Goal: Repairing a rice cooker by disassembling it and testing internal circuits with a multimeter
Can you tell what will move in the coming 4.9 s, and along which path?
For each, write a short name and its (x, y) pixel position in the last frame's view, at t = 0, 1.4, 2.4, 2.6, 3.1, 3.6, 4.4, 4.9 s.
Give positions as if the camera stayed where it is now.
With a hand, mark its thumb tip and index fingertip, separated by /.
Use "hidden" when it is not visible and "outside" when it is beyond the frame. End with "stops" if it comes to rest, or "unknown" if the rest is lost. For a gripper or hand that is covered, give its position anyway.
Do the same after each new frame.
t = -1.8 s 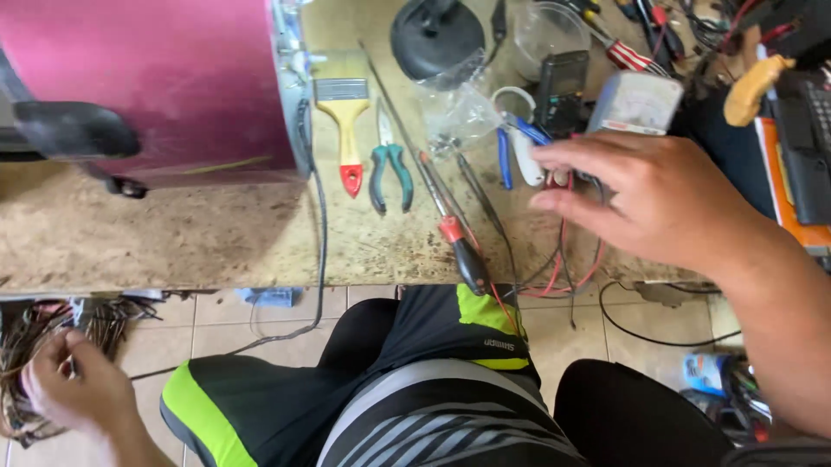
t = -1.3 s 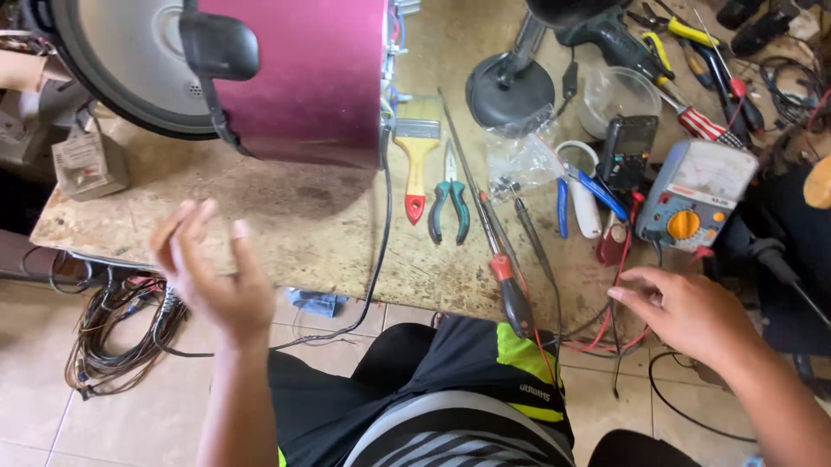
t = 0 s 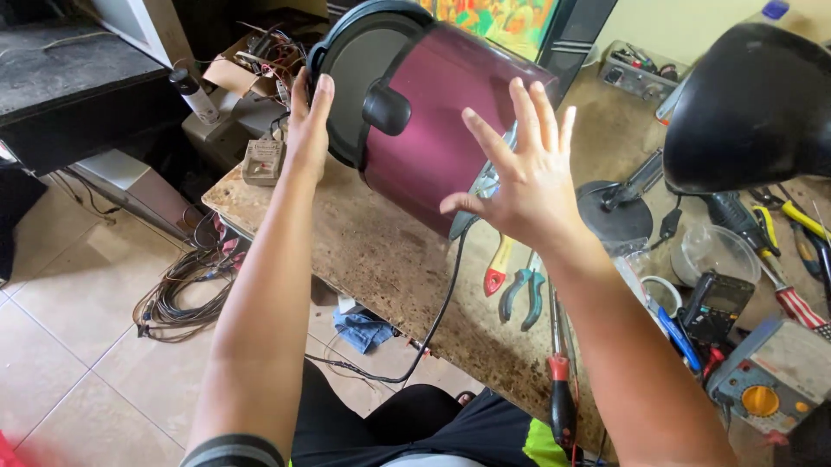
magenta rice cooker: (435, 123) (460, 144) stops
pair of multimeter test probes: (582, 343) (582, 343) (582, 343) (582, 343) (582, 343) (579, 338) (399, 332) (301, 291)
grey power plug with black cord: (270, 280) (270, 280) (270, 280) (270, 280) (270, 280) (270, 280) (270, 280) (263, 261)
long screwdriver with red and black handle: (558, 367) (558, 367) (558, 367) (558, 367) (548, 330) stops
left hand: (326, 83)/(302, 67) (421, 241)/(389, 206) (386, 335)/(379, 322) (508, 413)/(508, 396) (557, 404)/(573, 388) (590, 381)/(581, 371) (352, 339)/(345, 321) (290, 273)/(274, 262)
right hand: (444, 206)/(468, 110) (560, 401)/(567, 366) outside (678, 444)/(682, 430) (689, 365)/(700, 330) (592, 365)/(600, 336) (376, 342)/(386, 318) (286, 303)/(285, 298)

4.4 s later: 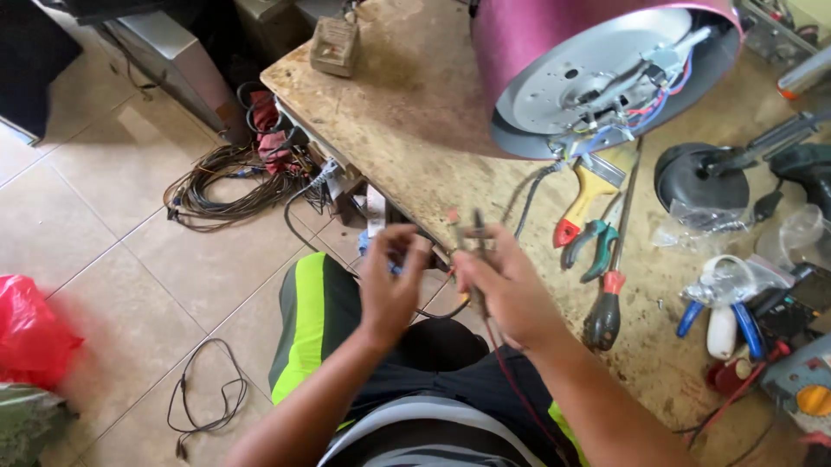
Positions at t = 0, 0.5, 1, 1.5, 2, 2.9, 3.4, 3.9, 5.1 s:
pair of multimeter test probes: (470, 253) (359, 194) (350, 195) (378, 183) (378, 180) (365, 193) (364, 198) (371, 213) (406, 171)
grey power plug with black cord: (325, 174) (316, 158) (318, 167) (329, 163) (327, 166) (332, 175) (342, 175) (345, 180) (307, 164)
left hand: (422, 249)/(416, 230) (344, 176)/(328, 161) (346, 170)/(333, 170) (342, 166)/(325, 161) (339, 167)/(324, 163) (332, 180)/(341, 166) (335, 175)/(344, 166) (334, 188)/(338, 175) (307, 172)/(295, 169)
right hand: (455, 256)/(465, 234) (347, 202)/(345, 197) (346, 202)/(344, 206) (371, 185)/(366, 186) (372, 185)/(368, 190) (361, 203)/(357, 195) (362, 207)/(355, 200) (377, 199)/(370, 199) (387, 176)/(390, 171)

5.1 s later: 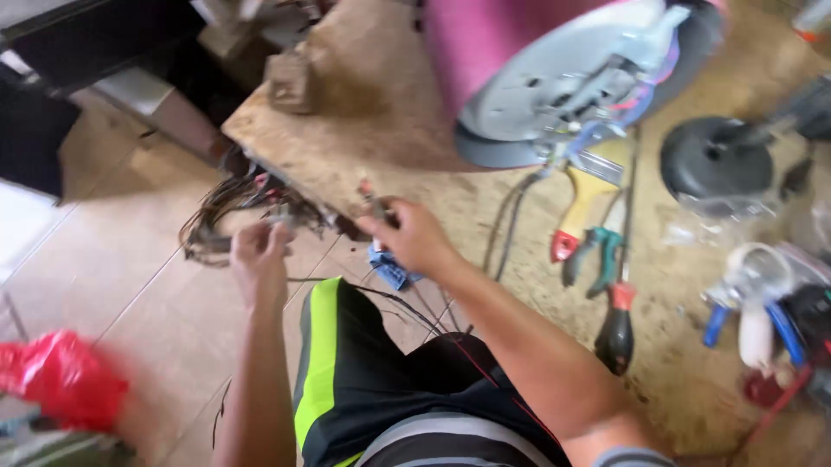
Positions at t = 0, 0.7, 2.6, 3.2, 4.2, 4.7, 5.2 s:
magenta rice cooker: (565, 65) (565, 65) (565, 65) (571, 16) (565, 21) (556, 93) (556, 78)
pair of multimeter test probes: (378, 211) (372, 211) (400, 208) (394, 199) stops
grey power plug with black cord: (278, 221) (303, 213) (295, 219) stops
left hand: (280, 227)/(269, 225) (312, 224)/(297, 209) outside (595, 114)/(553, 33) (593, 113)/(547, 37) (585, 109)/(532, 42) (592, 111)/(540, 37)
right hand: (355, 225)/(362, 214) (350, 222)/(355, 211) (422, 229)/(433, 205) (426, 225)/(434, 199) (441, 236)/(435, 230) (445, 232)/(440, 236) (451, 230)/(443, 240)

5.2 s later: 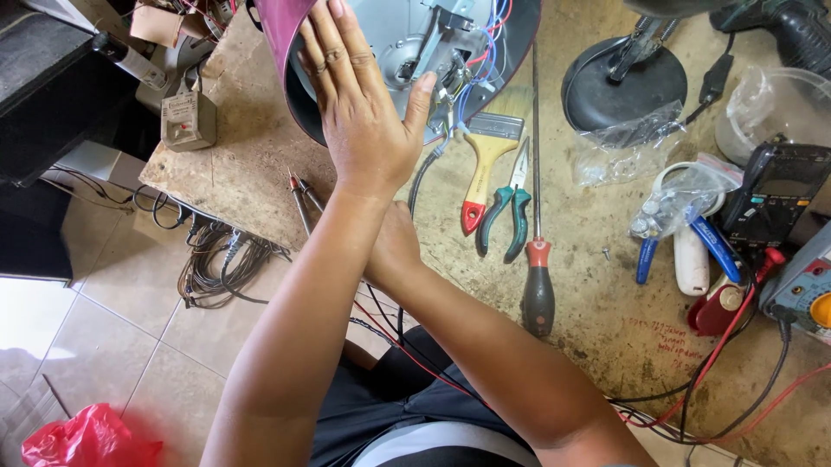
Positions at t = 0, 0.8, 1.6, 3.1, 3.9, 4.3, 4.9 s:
magenta rice cooker: (409, 45) outside outside (389, 3) (386, 3) (383, 41) (383, 41)
empty clear plastic bag: (627, 147) (627, 147) (627, 147) (627, 147) (627, 147) (627, 147) (610, 182)
left hand: (430, 71)/(338, 11) (424, 97)/(335, 14) (414, 99)/(337, 18) (418, 89)/(335, 17) (423, 97)/(343, 18) (557, 191)/(534, 167) (559, 176)/(551, 172)
right hand: (359, 224)/(355, 236) (347, 226)/(346, 234) (344, 226)/(343, 231) (352, 229)/(349, 227) (353, 304)/(356, 279) (686, 208)/(714, 173) (658, 217)/(684, 192)

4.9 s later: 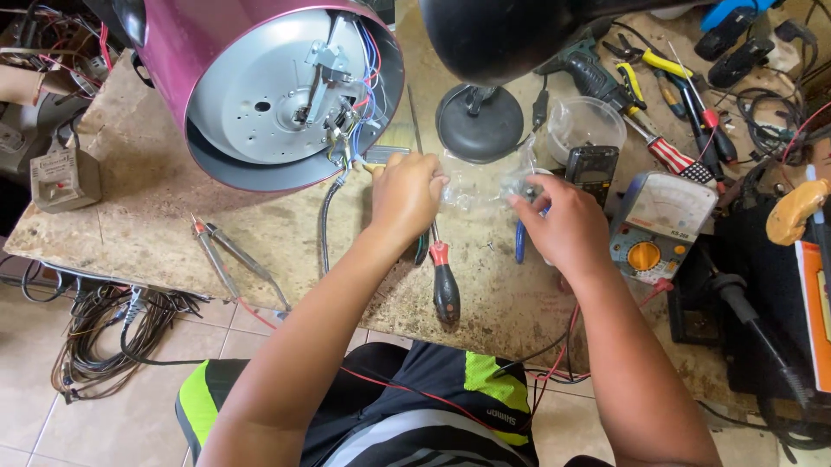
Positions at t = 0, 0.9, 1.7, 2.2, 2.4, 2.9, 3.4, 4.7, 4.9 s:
empty clear plastic bag: (478, 182) (489, 195) (23, 373) (270, 286) (270, 267) (254, 279) hidden hidden hidden
small plastic bag of metal parts: (522, 189) (515, 166) stops
long screwdriver with red and black handle: (439, 254) (439, 254) (439, 254) (439, 254) (439, 254) (439, 254) (436, 244) (444, 170) (447, 173)
teal-handled needle-nose pliers: (421, 244) (421, 244) (421, 244) (421, 244) (421, 244) (421, 244) (421, 244) (420, 166) (419, 165)
left hand: (443, 184)/(437, 181) (469, 185)/(460, 188) (53, 395)/(65, 403) (270, 300)/(268, 298) (273, 269)/(271, 280) (274, 299)/(279, 296) (256, 329)/(258, 324) (236, 329)/(235, 320) (190, 320)/(189, 313)
right hand: (515, 204)/(529, 183) (502, 230)/(501, 227) (490, 232)/(481, 221) (459, 283)/(460, 263) unknown

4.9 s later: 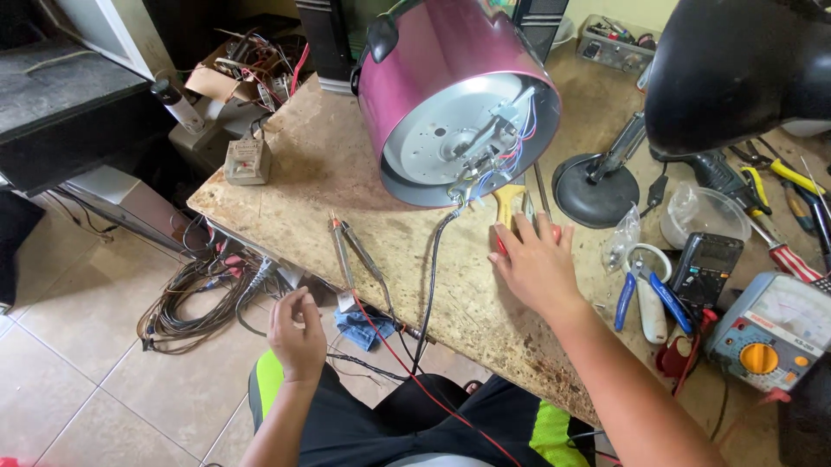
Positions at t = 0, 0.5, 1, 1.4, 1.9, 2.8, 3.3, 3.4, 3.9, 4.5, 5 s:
magenta rice cooker: (457, 97) (457, 97) (457, 97) (457, 97) (457, 97) (461, 107) (437, 107) (431, 103) (406, 105) (390, 100) (397, 97)
left hand: (306, 299)/(307, 292) (330, 221)/(328, 214) (337, 222)/(328, 211) (340, 220)/(332, 213) (340, 220)/(333, 212) (439, 110)/(391, 63) (382, 113)/(357, 89) (367, 117)/(345, 99) (323, 127)/(320, 133) (313, 113)/(309, 129) (330, 102)/(322, 127)
right hand: (493, 254)/(496, 225) (474, 278)/(477, 257) (471, 286)/(473, 264) (471, 285)/(473, 263) (472, 284)/(473, 263) (475, 287)/(476, 262) (476, 290)/(477, 268) stops

